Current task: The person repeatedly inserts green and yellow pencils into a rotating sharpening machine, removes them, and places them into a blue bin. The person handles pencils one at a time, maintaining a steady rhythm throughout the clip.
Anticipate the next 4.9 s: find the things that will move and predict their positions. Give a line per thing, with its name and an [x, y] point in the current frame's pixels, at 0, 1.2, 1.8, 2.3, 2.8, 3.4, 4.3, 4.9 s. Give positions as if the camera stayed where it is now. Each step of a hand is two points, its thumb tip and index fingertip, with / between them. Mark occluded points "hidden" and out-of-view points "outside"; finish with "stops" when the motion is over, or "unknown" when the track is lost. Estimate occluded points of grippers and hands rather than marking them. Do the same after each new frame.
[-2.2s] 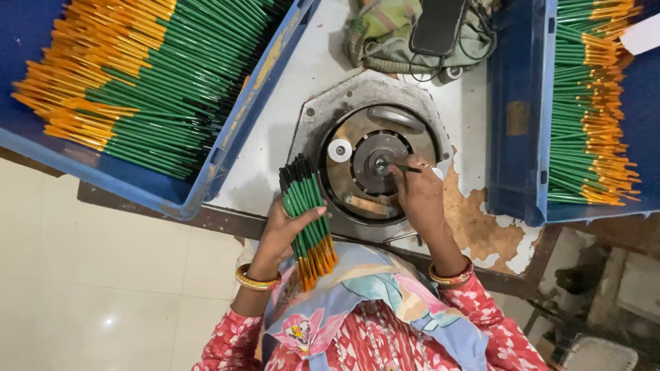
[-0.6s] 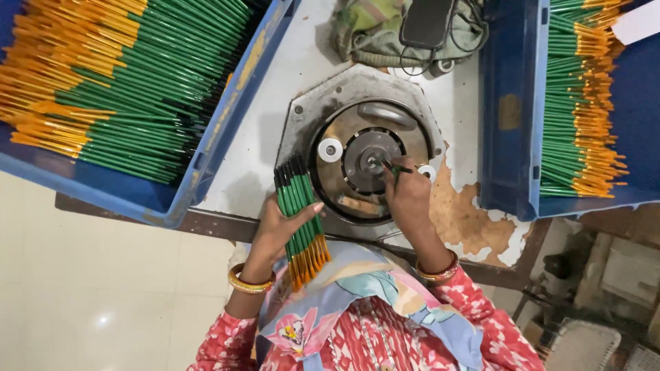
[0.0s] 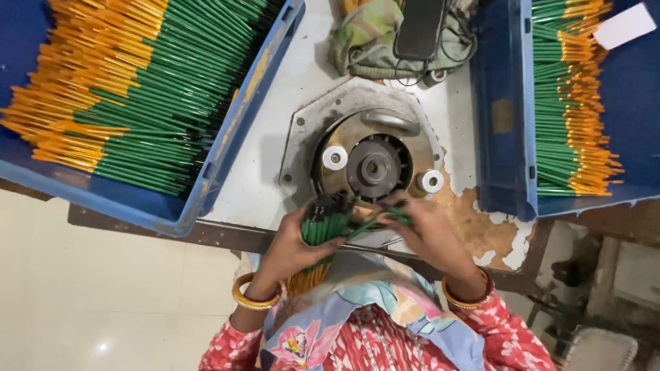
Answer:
large bundle of green and yellow brushes: [320, 235] [314, 236] [304, 231] [305, 234] [305, 230] [305, 231] [303, 235] [274, 239]
small bunch of green and yellow brushes: [394, 215] [406, 217] [399, 180] [394, 173] [481, 218] [389, 178] [395, 184] [349, 170]
left hand: [341, 241]/[335, 206] [336, 243]/[330, 219] [317, 217]/[308, 205] [322, 225]/[320, 215] [325, 217]/[324, 212] [321, 219]/[317, 210] [317, 214]/[316, 206] [294, 231]/[287, 218]
right hand: [384, 222]/[387, 216] [411, 200]/[406, 195] [401, 190]/[396, 170] [396, 181]/[399, 163] [443, 205]/[447, 200] [388, 186]/[397, 166] [401, 193]/[403, 175] [333, 176]/[341, 150]

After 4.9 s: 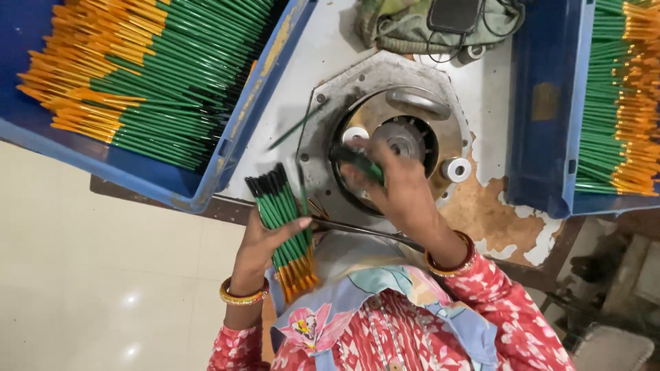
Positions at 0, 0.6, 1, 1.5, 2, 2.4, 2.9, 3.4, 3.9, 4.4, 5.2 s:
large bundle of green and yellow brushes: [284, 230] [290, 218] [312, 223] [327, 228] [313, 219] [313, 219] [324, 227] [318, 219] [315, 220] [339, 226] [310, 221]
small bunch of green and yellow brushes: [363, 165] [500, 221] [413, 173] [451, 195] [494, 208] [413, 173] [450, 197] [464, 192] [409, 175] [387, 221] [409, 175]
left hand: [304, 223]/[298, 209] [307, 204]/[298, 196] [327, 214]/[322, 201] [349, 232]/[345, 219] [327, 208]/[327, 199] [329, 207]/[324, 195] [348, 232]/[342, 221] [332, 206]/[328, 188] [330, 210]/[328, 199] [357, 239]/[354, 208] [322, 204]/[314, 187]
right hand: [347, 170]/[356, 144] [475, 194]/[477, 201] [414, 181]/[416, 161] [417, 197]/[425, 178] [464, 189]/[475, 184] [413, 183]/[416, 165] [425, 186]/[427, 177] [448, 186]/[457, 175] [404, 184]/[413, 166] [373, 233]/[388, 216] [410, 184]/[416, 165]

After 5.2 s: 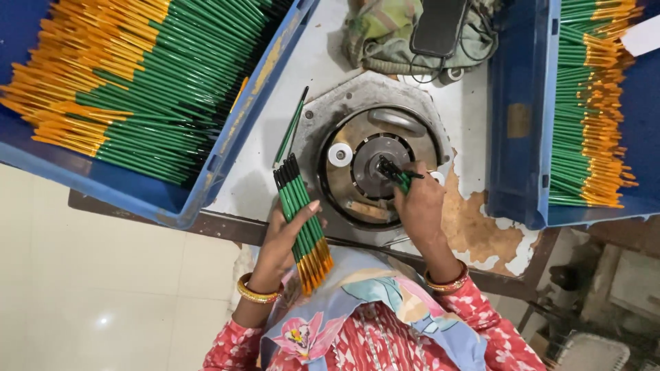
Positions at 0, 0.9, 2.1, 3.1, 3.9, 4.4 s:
large bundle of green and yellow brushes: [302, 224] [305, 229] [307, 228] [313, 234] [306, 220] [313, 231]
small bunch of green and yellow brushes: [398, 176] [428, 191] [487, 194] [420, 213] [402, 180] [428, 201]
left hand: [314, 206]/[306, 190] [318, 218]/[310, 196] [323, 216]/[321, 205] [335, 239]/[331, 229] [319, 210]/[310, 194] [337, 230]/[329, 219]
right hand: [399, 185]/[405, 166] [426, 197]/[431, 183] [455, 185]/[461, 179] [400, 189]/[408, 181] [403, 189]/[405, 166] [395, 190]/[404, 182]

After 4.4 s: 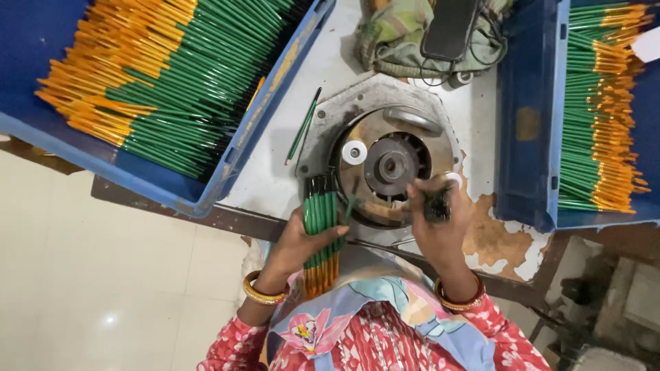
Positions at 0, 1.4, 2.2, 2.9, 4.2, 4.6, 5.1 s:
large bundle of green and yellow brushes: [321, 231] [329, 234] [315, 223] [294, 225] [337, 230] [299, 222] [284, 220]
small bunch of green and yellow brushes: [436, 205] [442, 216] [407, 182] [448, 194] hidden hidden hidden
small bunch of green and yellow brushes: hidden hidden hidden hidden hidden [477, 179] [409, 172]
green brush handle with black tip: hidden hidden hidden [403, 196] [339, 65] stops
left hand: [344, 231]/[337, 220] [351, 241]/[348, 225] [331, 214]/[327, 211] [314, 214]/[302, 210] [360, 248]/[354, 231] [316, 208]/[306, 197] [298, 211]/[290, 201]
right hand: [403, 193]/[413, 185] [416, 188]/[423, 181] [407, 197]/[412, 170] [421, 189]/[423, 187] [441, 208]/[443, 187] [498, 170]/[496, 173] [406, 175]/[411, 169]

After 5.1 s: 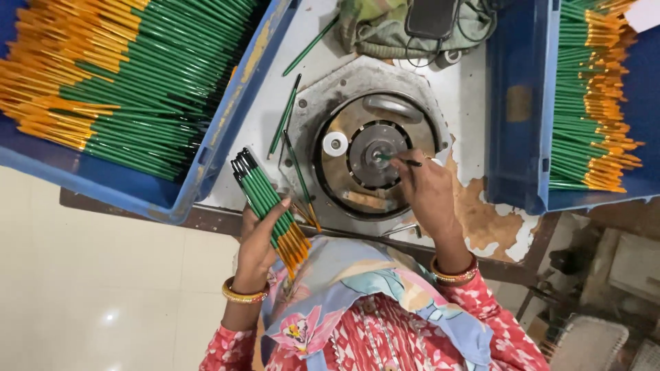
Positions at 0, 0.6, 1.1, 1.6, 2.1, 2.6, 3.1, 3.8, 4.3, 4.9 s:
large bundle of green and yellow brushes: [270, 211] [303, 234] [313, 235] [274, 212] [278, 207] [299, 228] [321, 233] [327, 234] [292, 214] [292, 223]
small bunch of green and yellow brushes: [397, 159] [404, 172] [396, 200] [517, 203] [407, 165] [405, 166] [396, 218] [408, 230] [405, 176] [400, 164]
left hand: [285, 202]/[276, 191] [328, 241]/[328, 227] [337, 250]/[332, 232] [293, 207]/[286, 193] [296, 203]/[288, 194] [323, 232]/[317, 220] [342, 250]/[331, 232] [348, 254]/[348, 232] [311, 212]/[302, 195] [310, 220]/[311, 213]
right hand: [394, 162]/[399, 155] [390, 163]/[387, 161] [382, 209]/[381, 191] [507, 193]/[498, 189] [399, 167]/[405, 160] [399, 164]/[395, 154] [386, 228]/[386, 213] [402, 234]/[396, 227] [411, 178]/[412, 157] [400, 170]/[393, 153]

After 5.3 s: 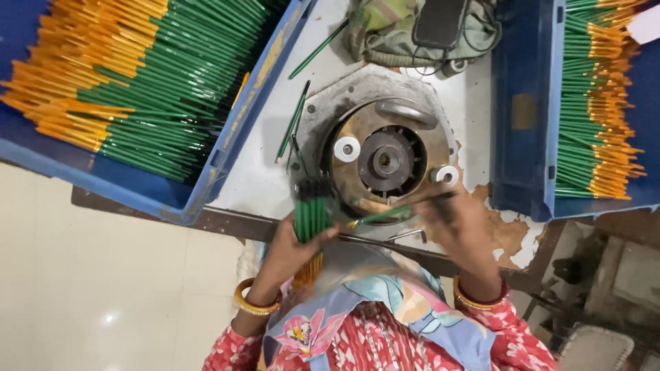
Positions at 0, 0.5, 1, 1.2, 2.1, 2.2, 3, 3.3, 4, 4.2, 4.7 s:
large bundle of green and yellow brushes: [310, 225] [270, 216] [297, 227] [315, 229] [306, 211] [308, 213] [304, 218] [296, 211] [324, 229] [306, 221] [303, 211]
small bunch of green and yellow brushes: [441, 207] [412, 175] [406, 166] [381, 220] [407, 172] [405, 170] [460, 202] [399, 179] [374, 224] [475, 192] [400, 171]
left hand: [334, 231]/[328, 217] [284, 208]/[276, 195] [315, 223]/[313, 211] [339, 244]/[334, 230] [319, 204]/[321, 193] [321, 206]/[320, 194] [322, 223]/[316, 195] [316, 216]/[314, 204] [340, 245]/[338, 228] [323, 220]/[314, 198] [318, 208]/[314, 202]
right hand: [419, 204]/[421, 197] [415, 184]/[412, 166] [407, 174]/[407, 158] [386, 215]/[387, 200] [402, 181]/[409, 169] [405, 177]/[408, 163] [441, 187]/[448, 190] [401, 193]/[400, 171] [374, 219]/[382, 206] [445, 187]/[447, 183] [406, 185]/[410, 159]

